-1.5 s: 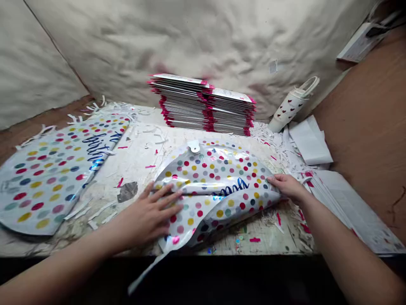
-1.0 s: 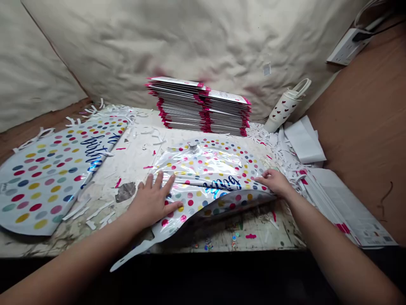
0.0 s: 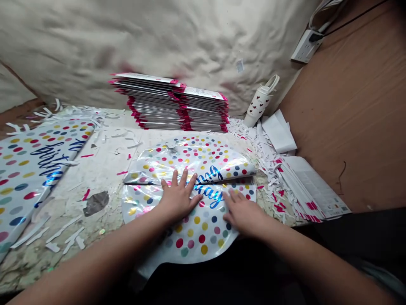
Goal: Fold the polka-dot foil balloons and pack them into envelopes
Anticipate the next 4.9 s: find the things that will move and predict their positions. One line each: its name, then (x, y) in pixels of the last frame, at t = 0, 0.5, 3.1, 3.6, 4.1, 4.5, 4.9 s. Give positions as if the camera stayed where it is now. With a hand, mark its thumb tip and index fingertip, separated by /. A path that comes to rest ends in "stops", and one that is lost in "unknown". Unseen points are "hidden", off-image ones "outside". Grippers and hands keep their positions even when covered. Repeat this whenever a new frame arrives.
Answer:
polka-dot birthday foil balloon: (190, 163) (191, 167) (268, 110) (233, 154) (202, 194) (200, 206) (199, 184)
polka-dot birthday foil balloon: (190, 220) (194, 224) (199, 191) (194, 187) (190, 174) (187, 162) (187, 162)
left hand: (202, 194)/(197, 175) (215, 204)/(215, 184) (184, 221)/(193, 180) (183, 188)/(178, 162) unknown
right hand: (225, 217)/(222, 195) (223, 200)/(231, 181) (299, 120)/(304, 136) unknown

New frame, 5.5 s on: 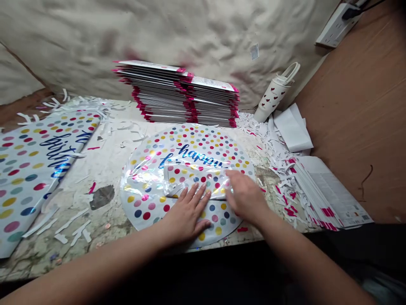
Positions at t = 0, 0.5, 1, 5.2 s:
polka-dot birthday foil balloon: (197, 182) (212, 199) (212, 217) hidden
left hand: (213, 223)/(212, 194) (198, 207)/(205, 189) (191, 225)/(208, 211) unknown
right hand: (229, 189)/(225, 174) (231, 231)/(220, 224) (227, 224)/(214, 221) (289, 200)/(274, 178)

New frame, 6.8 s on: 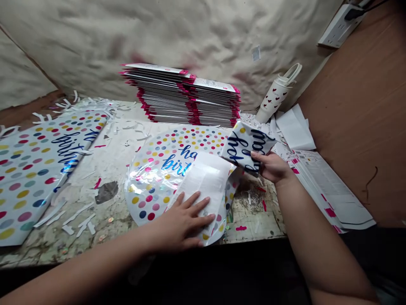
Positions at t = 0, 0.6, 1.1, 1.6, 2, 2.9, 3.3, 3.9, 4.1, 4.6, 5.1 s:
polka-dot birthday foil balloon: (247, 147) (191, 144) (223, 173) (215, 182) (218, 186) (212, 188) hidden hidden hidden hidden hidden
white and pink printed envelope: (202, 191) (178, 201) (169, 220) (173, 222) (170, 222) (168, 220) (169, 206) (210, 152) (213, 162) (210, 210) (209, 217)
left hand: (203, 245)/(217, 218) (225, 231)/(239, 214) (194, 183)/(194, 187) (200, 194)/(199, 194) (204, 202)/(203, 200) (199, 197)/(200, 199) (191, 193)/(192, 195) (194, 169)/(191, 140) (200, 180)/(188, 143) (195, 189)/(198, 189) (199, 202)/(193, 219)
right hand: (248, 155)/(247, 150) (198, 150)/(198, 146) (227, 174)/(227, 169) (217, 183)/(213, 178) (209, 179)/(211, 177) (202, 184)/(206, 178) (221, 201)/(220, 193) (228, 171)/(227, 159) (221, 178)/(222, 162) (225, 163)/(219, 170) (202, 197)/(198, 200)

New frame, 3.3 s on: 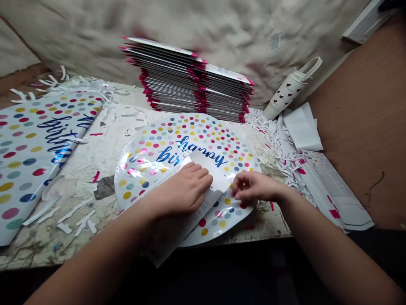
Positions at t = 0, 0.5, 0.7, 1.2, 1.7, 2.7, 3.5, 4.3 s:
white and pink printed envelope: (184, 208) (237, 152) (237, 162) (231, 212) (228, 219) (230, 184) (199, 184) (195, 180)
left hand: (203, 191)/(204, 193) (220, 170)/(217, 135) (223, 181)/(209, 139) (214, 191)/(215, 189) (214, 203)/(207, 220) (215, 209)/(210, 192) (191, 228)/(198, 222) (193, 203)/(197, 216)
right hand: (235, 200)/(232, 191) (254, 172)/(251, 159) (245, 180)/(243, 161) (245, 162)/(235, 169) (216, 196)/(211, 199) (232, 203)/(224, 178) (219, 220)/(211, 216) (210, 205)/(201, 192)

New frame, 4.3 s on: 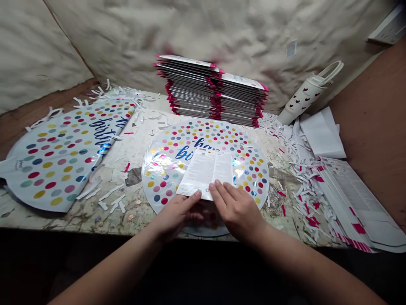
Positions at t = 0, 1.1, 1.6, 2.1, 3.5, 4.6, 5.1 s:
polka-dot birthday foil balloon: (204, 165) (204, 165) (204, 165) (206, 175) (219, 195) (219, 154) (213, 154)
white and pink printed envelope: (207, 175) (251, 185) (188, 40) (195, 54) hidden hidden hidden
left hand: (205, 195)/(208, 208) (218, 188)/(232, 171) (181, 56)/(191, 47) unknown
right hand: (220, 199)/(213, 186) (269, 186)/(271, 165) (283, 165)/(279, 157) (243, 229)/(234, 216) (279, 207)/(271, 204) (247, 186)/(253, 170) (260, 169)/(274, 159)

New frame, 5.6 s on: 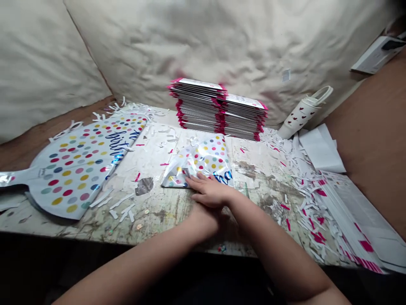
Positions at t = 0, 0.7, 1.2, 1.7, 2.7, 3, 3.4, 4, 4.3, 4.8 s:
polka-dot birthday foil balloon: (202, 163) (197, 163) (201, 170) (209, 190) (219, 207) (219, 206) (222, 215) (225, 215) (226, 207) (224, 215)
right hand: (191, 199)/(184, 180) (179, 201)/(170, 176) (203, 190)/(194, 182) (234, 218)/(225, 204) (245, 222)/(234, 220) (246, 226)/(236, 224) (271, 199)/(267, 179) (261, 176)/(249, 178) (276, 235)/(255, 221) (260, 233)/(251, 229)

